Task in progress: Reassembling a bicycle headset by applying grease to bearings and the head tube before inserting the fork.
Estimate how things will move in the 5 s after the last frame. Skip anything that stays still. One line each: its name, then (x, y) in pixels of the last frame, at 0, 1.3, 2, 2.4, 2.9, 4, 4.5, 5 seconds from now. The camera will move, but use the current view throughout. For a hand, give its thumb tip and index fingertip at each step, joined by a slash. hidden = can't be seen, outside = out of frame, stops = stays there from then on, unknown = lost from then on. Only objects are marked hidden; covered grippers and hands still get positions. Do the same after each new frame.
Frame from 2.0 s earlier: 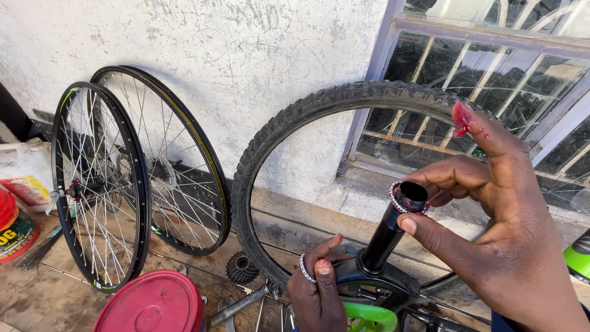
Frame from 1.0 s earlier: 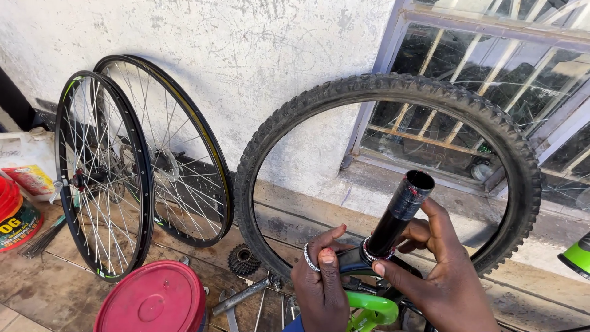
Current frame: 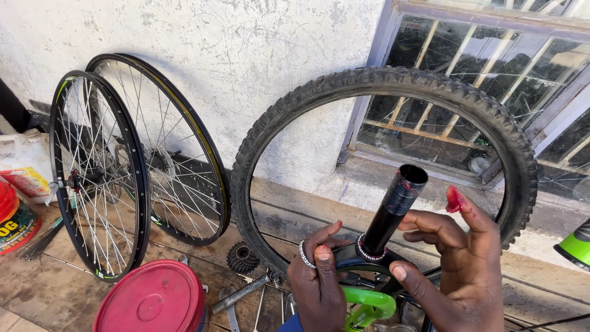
green and black suspension fork: (367, 270) (369, 273) (368, 272) (370, 275) (367, 276) (367, 278) (362, 279) (381, 293)
red-greased caged bearing ring: (371, 249) (373, 251) (372, 253) (373, 252) (371, 255) (375, 256) (371, 259) (387, 275)
silver caged bearing ring: (307, 255) (308, 256) (307, 258) (308, 258) (304, 260) (293, 252) (288, 250) (295, 258)
left hand: (321, 249)/(338, 224) (321, 251)/(339, 227) (323, 252)/(338, 227) (323, 252)/(340, 227) (317, 253)/(337, 231) (305, 245)/(332, 227) (296, 240)/(331, 229) (304, 249)/(340, 240)
right hand: (397, 268)/(459, 195) (407, 331)/(442, 255) (405, 311)/(388, 266) (413, 306)/(389, 271) (435, 290)/(398, 238) (391, 312)/(372, 276) unknown

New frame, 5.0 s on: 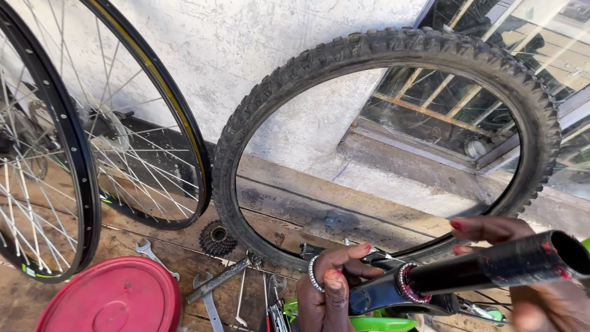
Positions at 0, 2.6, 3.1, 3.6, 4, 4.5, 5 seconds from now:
green and black suspension fork: (396, 295) (348, 203) (351, 198) stops
red-greased caged bearing ring: (412, 283) (356, 162) (357, 155) stops
silver caged bearing ring: (316, 274) (306, 164) (315, 201) (370, 313) outside outside outside
left hand: (334, 268)/(365, 248) (317, 157)/(336, 149) (341, 191)/(339, 173) (392, 304)/(400, 312) outside outside outside/(502, 309)

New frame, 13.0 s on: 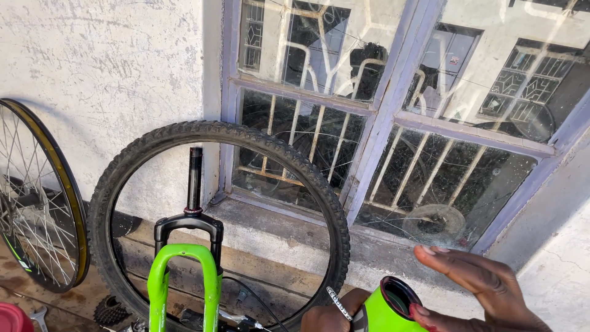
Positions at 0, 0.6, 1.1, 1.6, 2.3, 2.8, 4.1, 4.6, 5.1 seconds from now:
silver caged bearing ring: hidden hidden (332, 279) (323, 281) (322, 279) (318, 282) (324, 294) stops
right hand: (418, 310)/(420, 244) (404, 281)/(409, 248) (435, 309)/(460, 233) (380, 246)/(382, 211) (386, 235)/(392, 203) (367, 235)/(351, 211) (404, 224)/(390, 206) (531, 240)/(400, 254) (516, 217)/(384, 273)

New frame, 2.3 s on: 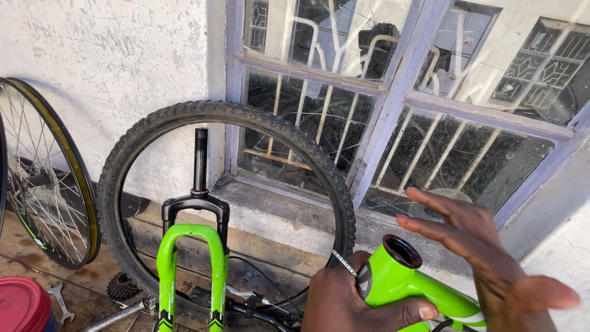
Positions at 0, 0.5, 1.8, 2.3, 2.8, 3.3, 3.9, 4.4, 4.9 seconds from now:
silver caged bearing ring: (344, 263) (340, 266) (344, 278) (344, 279) (344, 277) (345, 281) (342, 270) (341, 255) (324, 252)
green Gradient bicycle frame: (403, 284) (403, 286) (409, 294) (407, 294) (407, 290) (408, 295) (405, 291) (400, 276) (393, 275)
left hand: (430, 307)/(412, 269) (423, 309)/(413, 267) (422, 318)/(385, 284) (427, 324)/(397, 283) (435, 325)/(408, 279) (436, 325)/(411, 288) (424, 303)/(384, 290) (422, 290)/(396, 257) (390, 260)/(371, 254)
right hand: (405, 220)/(412, 188) (384, 220)/(367, 196) (427, 209)/(411, 191) (582, 226)/(428, 239) (563, 201)/(412, 258) (441, 232)/(390, 221) (402, 237)/(371, 214) (465, 266)/(439, 221) (465, 259)/(459, 217)

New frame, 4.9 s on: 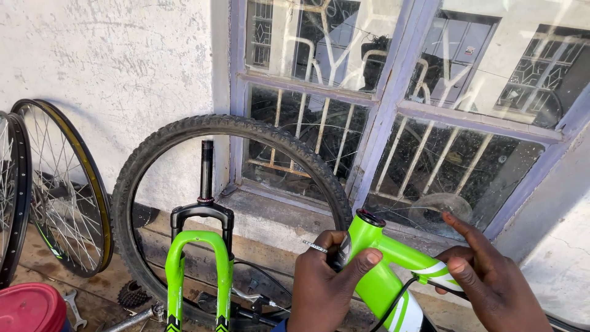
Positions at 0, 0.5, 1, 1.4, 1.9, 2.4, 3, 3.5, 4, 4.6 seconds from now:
silver caged bearing ring: (315, 247) (283, 264) (251, 297) outside outside outside hidden hidden hidden outside
green Gradient bicycle frame: (389, 275) (401, 286) (401, 286) (401, 286) (401, 286) (401, 286) (401, 286) hidden hidden hidden
left hand: (374, 251)/(360, 249) (312, 255)/(329, 251) (278, 284)/(295, 281) outside outside outside outside outside outside outside
right hand: (448, 251)/(444, 214) (473, 284)/(479, 223) outside outside outside outside outside outside outside outside

